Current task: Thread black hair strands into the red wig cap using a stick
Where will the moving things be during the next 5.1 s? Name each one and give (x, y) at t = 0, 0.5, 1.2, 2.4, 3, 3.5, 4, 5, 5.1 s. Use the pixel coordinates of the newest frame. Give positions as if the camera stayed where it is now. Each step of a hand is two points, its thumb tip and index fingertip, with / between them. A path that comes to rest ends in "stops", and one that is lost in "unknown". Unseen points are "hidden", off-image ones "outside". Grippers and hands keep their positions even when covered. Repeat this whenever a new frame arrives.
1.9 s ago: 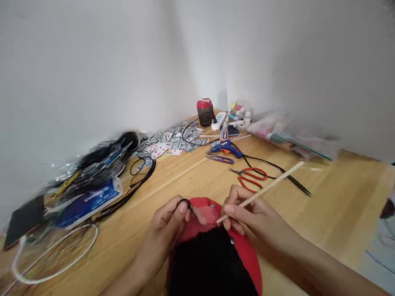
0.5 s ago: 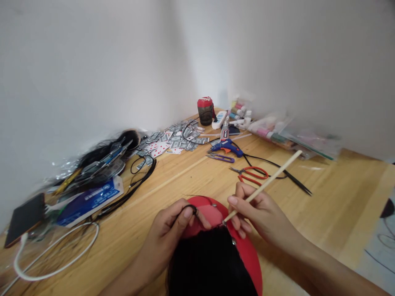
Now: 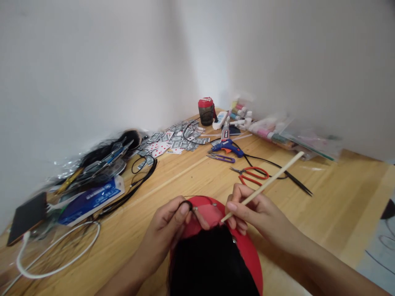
long wooden stick: (262, 187) (266, 190) (259, 188) (257, 186) (251, 186) (261, 183) (252, 184) (295, 223) (297, 231)
thin bundle of black hair strands: (188, 204) (181, 197) (182, 195) (181, 195) (176, 192) (148, 183) (203, 239) stops
left hand: (191, 202)/(191, 223) (187, 194)/(185, 214) (184, 193)/(185, 211) (184, 195)/(184, 213) (179, 190)/(179, 208) (149, 184)/(154, 195) (199, 237)/(214, 238) stops
right hand: (224, 201)/(234, 211) (227, 203)/(234, 214) (227, 198)/(235, 208) (228, 196)/(238, 209) (227, 192)/(237, 203) (227, 192)/(240, 204) (227, 188)/(238, 202) (223, 214)/(222, 212) (220, 218)/(218, 218)

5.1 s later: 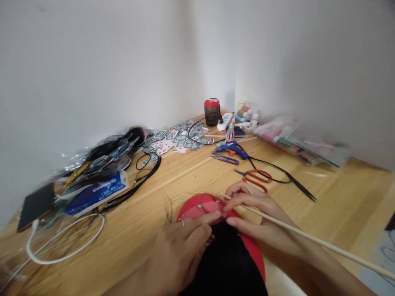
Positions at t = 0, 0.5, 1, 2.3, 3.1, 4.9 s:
long wooden stick: (302, 234) (310, 246) (294, 255) (307, 239) outside outside
thin bundle of black hair strands: (210, 238) (213, 239) (210, 239) (211, 238) outside (97, 164)
left hand: (205, 236)/(219, 238) (200, 231)/(210, 234) (201, 233)/(213, 233) (199, 234)/(213, 233) outside (85, 165)/(116, 196)
right hand: (225, 217)/(224, 217) (225, 200)/(229, 214) (218, 220)/(223, 221) (220, 215)/(240, 205) (283, 185)/(276, 177) outside

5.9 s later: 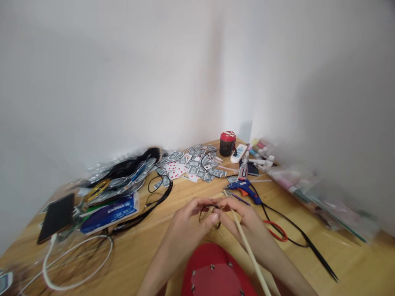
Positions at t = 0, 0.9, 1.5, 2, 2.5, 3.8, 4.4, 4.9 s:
long wooden stick: (250, 252) (281, 226) (309, 211) (285, 205) (253, 251) (297, 226) (283, 206) (241, 254)
thin bundle of black hair strands: (209, 208) (211, 197) (209, 198) (133, 194) (216, 197) (214, 203) (138, 186) (219, 202)
left hand: (216, 214)/(217, 205) (205, 194)/(199, 204) (190, 198)/(184, 217) (127, 179)/(129, 190) (214, 196)/(215, 211) (201, 202)/(197, 217) (136, 180)/(137, 189) (221, 201)/(221, 212)
right hand: (216, 210)/(212, 213) (227, 200)/(231, 215) (252, 182)/(257, 197) (271, 178)/(276, 189) (220, 210)/(221, 220) (242, 193)/(246, 210) (265, 178)/(269, 191) (217, 207)/(218, 215)

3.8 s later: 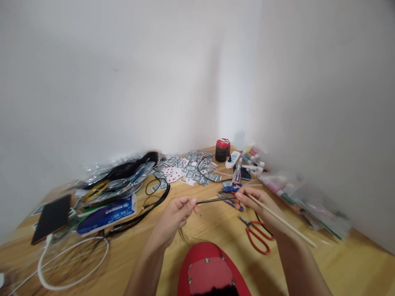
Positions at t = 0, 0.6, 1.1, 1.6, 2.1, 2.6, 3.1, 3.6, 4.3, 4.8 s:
long wooden stick: (278, 218) (269, 204) (233, 243) (243, 233) (236, 238) (256, 228) (242, 243) (268, 228) (283, 208) (267, 208)
thin bundle of black hair strands: (210, 201) (142, 184) (214, 199) (218, 204) (209, 208) (213, 206) (208, 210) (215, 205) (203, 187) (138, 180)
left hand: (199, 197)/(195, 213) (141, 179)/(140, 188) (216, 197)/(216, 209) (215, 200)/(211, 214) (209, 195)/(210, 203) (209, 202)/(204, 200) (206, 193)/(207, 202) (209, 205)/(205, 218) (179, 186)/(178, 192) (132, 185)/(132, 187)
right hand: (234, 191)/(238, 207) (255, 180)/(258, 192) (213, 203)/(213, 212) (226, 198)/(221, 189) (217, 202)/(219, 212) (240, 192)/(234, 183) (212, 204)/(217, 218) (225, 197)/(229, 210) (244, 184)/(246, 198) (248, 182)/(249, 194)

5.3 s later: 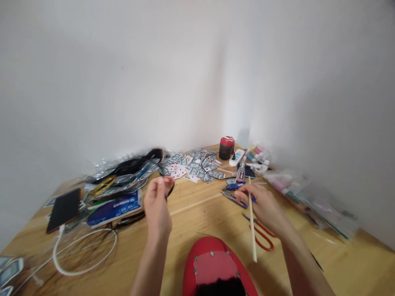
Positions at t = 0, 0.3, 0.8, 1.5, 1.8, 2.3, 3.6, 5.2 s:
long wooden stick: (252, 222) (244, 239) (249, 225) (242, 228) (239, 231) (238, 229) (270, 250) outside
thin bundle of black hair strands: (165, 177) (217, 193) (216, 192) (218, 203) (212, 196) (208, 198) (227, 240) outside
left hand: (165, 175)/(166, 182) (218, 193)/(220, 203) (217, 199)/(219, 209) (218, 203)/(216, 209) (208, 191)/(207, 199) (208, 188)/(205, 196) (218, 239)/(228, 249) outside
right hand: (234, 189)/(238, 200) (222, 199)/(226, 210) (233, 194)/(228, 190) (223, 200)/(224, 206) (219, 201)/(220, 207) (213, 200)/(209, 202) (247, 211)/(239, 209) (245, 281)/(249, 285)

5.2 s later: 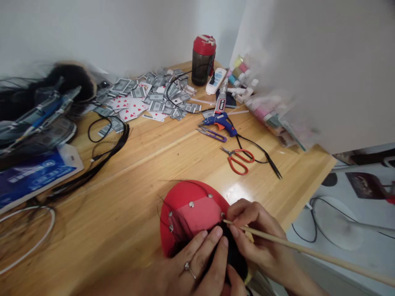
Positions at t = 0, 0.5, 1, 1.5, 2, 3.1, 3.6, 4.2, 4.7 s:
long wooden stick: (312, 252) (312, 248) (314, 250) (317, 235) (311, 211) (293, 200) (284, 197) (278, 196) (283, 203)
thin bundle of black hair strands: (248, 290) (249, 291) (248, 290) (248, 290) hidden (156, 199) (146, 200) (176, 248) (176, 243)
left hand: (211, 263)/(227, 253) (209, 263)/(227, 248) (214, 264)/(224, 245) (217, 266)/(227, 268) (217, 269)/(229, 265) (214, 216)/(210, 226) (191, 225)/(205, 228) (210, 232)/(223, 244) (206, 226)/(223, 237)
right hand: (230, 224)/(236, 232) (228, 223)/(236, 231) (229, 224)/(238, 232) (229, 220)/(236, 228) (230, 216)/(237, 223) (237, 212)/(238, 220) (237, 209)/(239, 217) (239, 210)/(240, 215) (234, 216)/(238, 218)

